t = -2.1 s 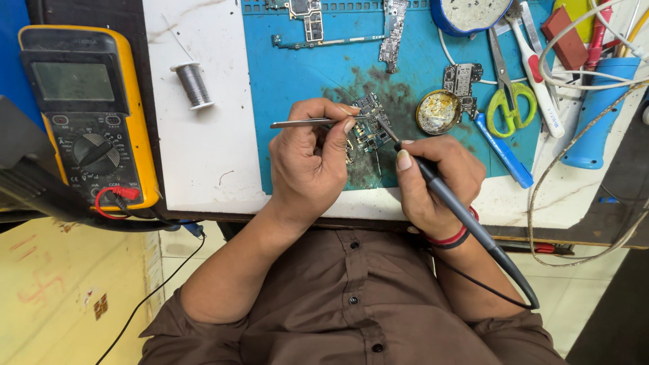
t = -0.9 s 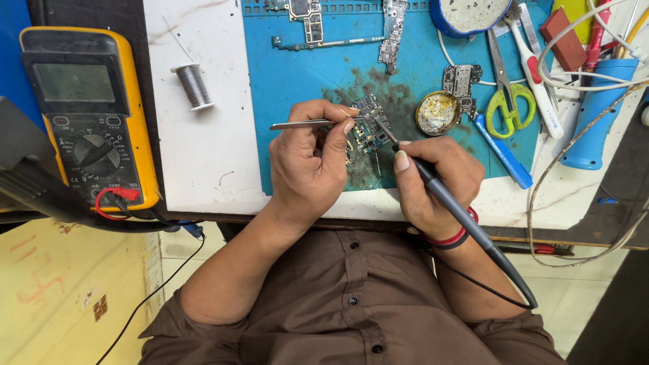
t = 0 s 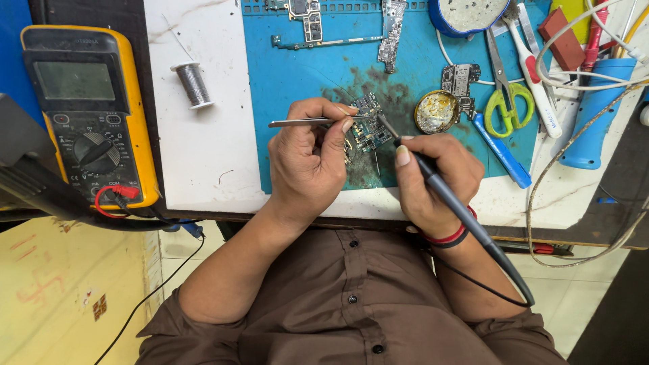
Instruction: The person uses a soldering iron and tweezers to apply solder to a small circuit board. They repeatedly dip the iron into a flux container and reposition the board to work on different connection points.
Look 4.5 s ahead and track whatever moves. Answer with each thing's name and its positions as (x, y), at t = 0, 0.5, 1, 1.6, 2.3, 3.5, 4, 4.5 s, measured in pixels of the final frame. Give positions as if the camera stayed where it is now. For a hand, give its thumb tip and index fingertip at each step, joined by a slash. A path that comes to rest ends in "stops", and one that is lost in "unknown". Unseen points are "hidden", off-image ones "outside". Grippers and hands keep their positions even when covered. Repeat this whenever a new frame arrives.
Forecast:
grey soldering iron: (449, 200) (402, 198) (434, 189) (436, 188) (437, 199) stops
metal tweezers: (315, 121) (309, 119) (314, 123) (302, 124) (307, 135) stops
left hand: (346, 117)/(337, 109) (341, 114)/(334, 109) (341, 119)/(334, 113) (334, 122)/(324, 114) (339, 130)/(329, 123) stops
right hand: (403, 148)/(409, 143) (374, 162)/(383, 136) (396, 150)/(406, 149) (398, 145)/(415, 139) (392, 156)/(401, 155) (391, 156)/(399, 152) stops

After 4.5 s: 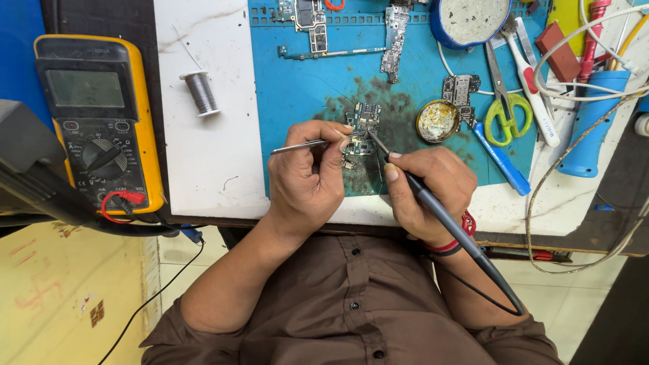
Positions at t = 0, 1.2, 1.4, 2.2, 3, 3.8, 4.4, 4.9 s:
grey soldering iron: (434, 206) (492, 165) (485, 152) (448, 194) (446, 196) (442, 195) (442, 196) (395, 176)
metal tweezers: (311, 143) (313, 140) (315, 138) (312, 140) (312, 142) (311, 141) (310, 140) (282, 151)
left hand: (341, 138)/(333, 132) (341, 135)/(332, 128) (341, 133)/(332, 128) (341, 135)/(332, 128) (342, 135)/(332, 130) (342, 135)/(331, 128) (340, 134)/(330, 130) (316, 149)/(302, 138)
right hand: (390, 163)/(396, 157) (497, 149)/(470, 141) (495, 134)/(468, 129) (404, 153)/(413, 152) (401, 157)/(408, 156) (397, 157)/(405, 154) (397, 156)/(405, 153) (378, 158)/(377, 120)

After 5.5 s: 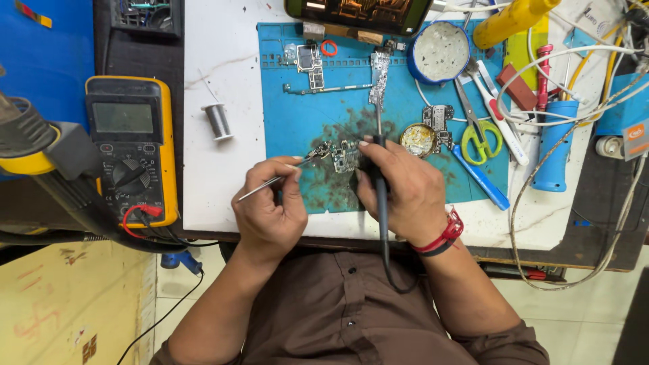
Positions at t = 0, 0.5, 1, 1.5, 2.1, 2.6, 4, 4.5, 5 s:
grey soldering iron: (381, 191) (415, 210) (419, 225) (418, 226) (419, 226) (419, 226) (463, 209) (464, 211) (467, 203)
metal tweezers: (276, 178) (305, 171) stops
left hand: (296, 168)/(285, 166) (329, 168)/(321, 160) stops
right hand: (362, 175)/(365, 143) (387, 185)/(394, 174) (381, 195)/(390, 193) (379, 198)/(387, 196) (379, 196)/(387, 194) (380, 196)/(387, 195) (437, 167)/(444, 168) (437, 167)/(443, 169) (441, 163)/(448, 166)

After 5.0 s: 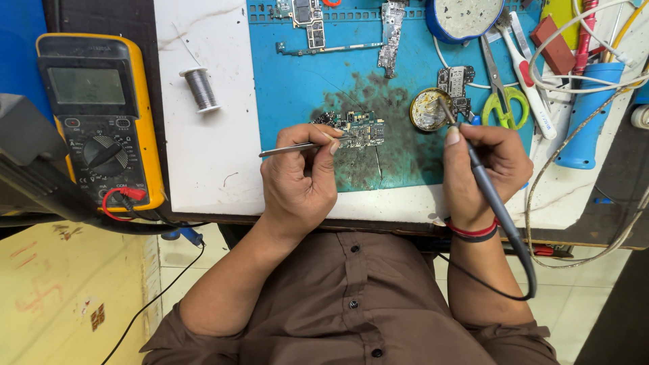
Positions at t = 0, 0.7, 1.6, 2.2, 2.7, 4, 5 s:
grey soldering iron: (482, 177) (482, 181) (429, 206) (429, 206) (428, 205) (429, 206) (395, 185)
metal tweezers: (302, 147) (302, 147) (306, 151) (305, 150) (303, 150) (303, 150) (249, 141)
green phone circuit board: (361, 130) (361, 130) (361, 130) (361, 130) (361, 130) (361, 130) (370, 107)
left hand: (333, 141)/(322, 137) (333, 141)/(322, 135) (336, 145)/(325, 139) (336, 145)/(325, 139) (335, 144)/(324, 138) (334, 144)/(323, 137) (285, 132)/(267, 121)
right hand: (454, 134)/(463, 137) (454, 137)/(461, 140) (385, 170)/(395, 167) (385, 170)/(393, 167) (384, 170)/(392, 165) (386, 171)/(392, 169) (362, 155)/(382, 123)

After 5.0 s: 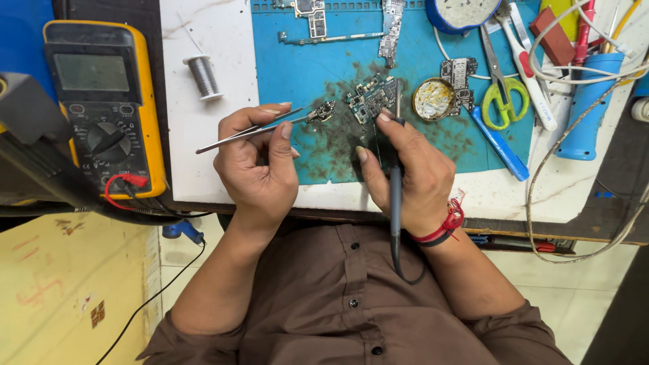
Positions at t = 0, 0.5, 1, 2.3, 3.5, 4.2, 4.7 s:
grey soldering iron: (396, 177) (411, 180) (378, 196) (413, 205) (416, 203) (486, 180) (490, 180)
metal tweezers: (251, 133) (273, 136) (283, 146) (289, 154) stops
small dark circuit board piece: (321, 112) (333, 128) (335, 133) (334, 142) stops
left hand: (287, 124)/(269, 113) (305, 129)/(293, 121) (315, 139)/(303, 130) (321, 146)/(310, 140) stops
right hand: (363, 149)/(383, 115) (383, 160)/(410, 120) (350, 171)/(349, 154) (368, 170)/(378, 165) (372, 169)/(381, 165) (456, 135)/(466, 138) (459, 136)/(468, 140)

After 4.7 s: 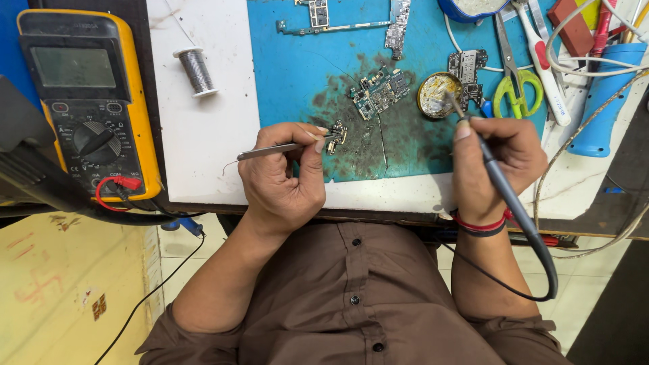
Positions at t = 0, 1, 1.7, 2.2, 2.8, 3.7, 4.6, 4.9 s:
grey soldering iron: (496, 174) (502, 174) (442, 188) (424, 196) (425, 196) (421, 196) stops
right hand: (465, 128)/(474, 132) (468, 125)/(475, 128) (398, 157)/(408, 152) (377, 161)/(385, 158) (380, 160)/(389, 157) (374, 160)/(381, 156) stops

